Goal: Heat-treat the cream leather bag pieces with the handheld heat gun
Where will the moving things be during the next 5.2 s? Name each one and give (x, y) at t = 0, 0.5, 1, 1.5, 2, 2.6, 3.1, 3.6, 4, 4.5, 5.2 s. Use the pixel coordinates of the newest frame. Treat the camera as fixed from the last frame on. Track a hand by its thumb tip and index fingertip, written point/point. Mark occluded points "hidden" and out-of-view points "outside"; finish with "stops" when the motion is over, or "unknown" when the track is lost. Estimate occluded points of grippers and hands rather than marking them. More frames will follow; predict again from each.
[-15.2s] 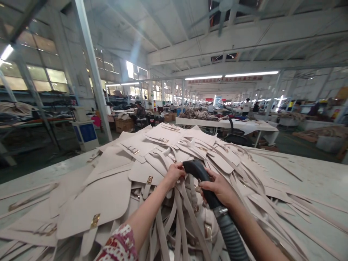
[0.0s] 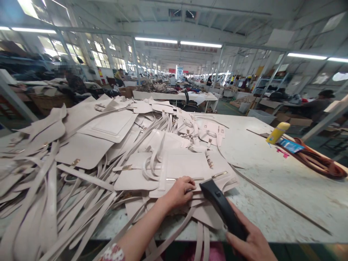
black handheld heat gun with hose: (220, 204) (227, 209) (213, 222) (221, 183) (216, 183) (171, 164) (173, 163) (154, 210) (147, 224) (161, 204) (153, 194)
cream leather bag piece with zipper pocket: (182, 171) (181, 174) (178, 181) (177, 196) (178, 196) (175, 200) (170, 202) (173, 197) (173, 201) (175, 196) (164, 213)
left hand: (191, 193)/(197, 193) (191, 200)/(195, 202) (186, 210)/(192, 206) (182, 228)/(182, 230) (185, 228)/(187, 219) (188, 225)/(186, 225) (141, 234)/(139, 225) (132, 223)/(131, 215) (131, 225)/(131, 216) (134, 220)/(133, 211) (140, 219)/(135, 208)
right hand: (229, 231)/(225, 200) (236, 231)/(234, 204) (222, 249)/(218, 217) (224, 192)/(220, 173) (220, 194)/(220, 175) (172, 168)/(167, 161) (174, 167)/(171, 157) (163, 229)/(157, 198) (151, 251)/(148, 213) (165, 225)/(163, 195) (160, 206)/(155, 182)

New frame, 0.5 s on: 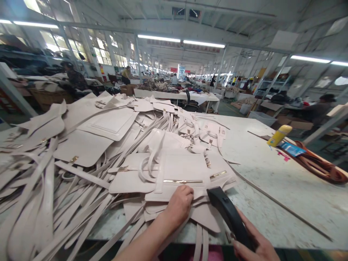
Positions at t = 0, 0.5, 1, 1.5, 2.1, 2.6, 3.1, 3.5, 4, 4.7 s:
black handheld heat gun with hose: (227, 212) (213, 225) (222, 185) (216, 185) (172, 164) (174, 163) (153, 212) (145, 226) (160, 205) (152, 194)
cream leather bag piece with zipper pocket: (181, 175) (178, 181) (176, 197) (178, 197) (175, 201) (169, 203) (172, 198) (172, 202) (175, 197) (163, 214)
left hand: (191, 201)/(195, 204) (185, 211)/(191, 208) (181, 230)/(181, 232) (184, 230)/(186, 221) (187, 227)/(185, 227) (139, 235)/(138, 226) (130, 223)/(129, 214) (129, 226)/(129, 216) (132, 220)/(131, 211) (138, 220)/(133, 208)
right hand: (237, 235)/(235, 207) (222, 253)/(218, 220) (225, 194)/(221, 174) (221, 197)/(221, 177) (173, 168)/(168, 161) (175, 168)/(171, 157) (162, 232)/(156, 198) (149, 254)/(146, 214) (164, 227)/(162, 196) (159, 207)/(155, 182)

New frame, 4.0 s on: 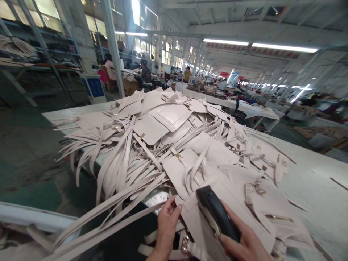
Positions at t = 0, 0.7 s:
black handheld heat gun with hose: (216, 210) (211, 195)
cream leather bag piece with zipper pocket: (227, 210) (211, 218)
right hand: (222, 236)/(216, 201) (220, 213)/(212, 184)

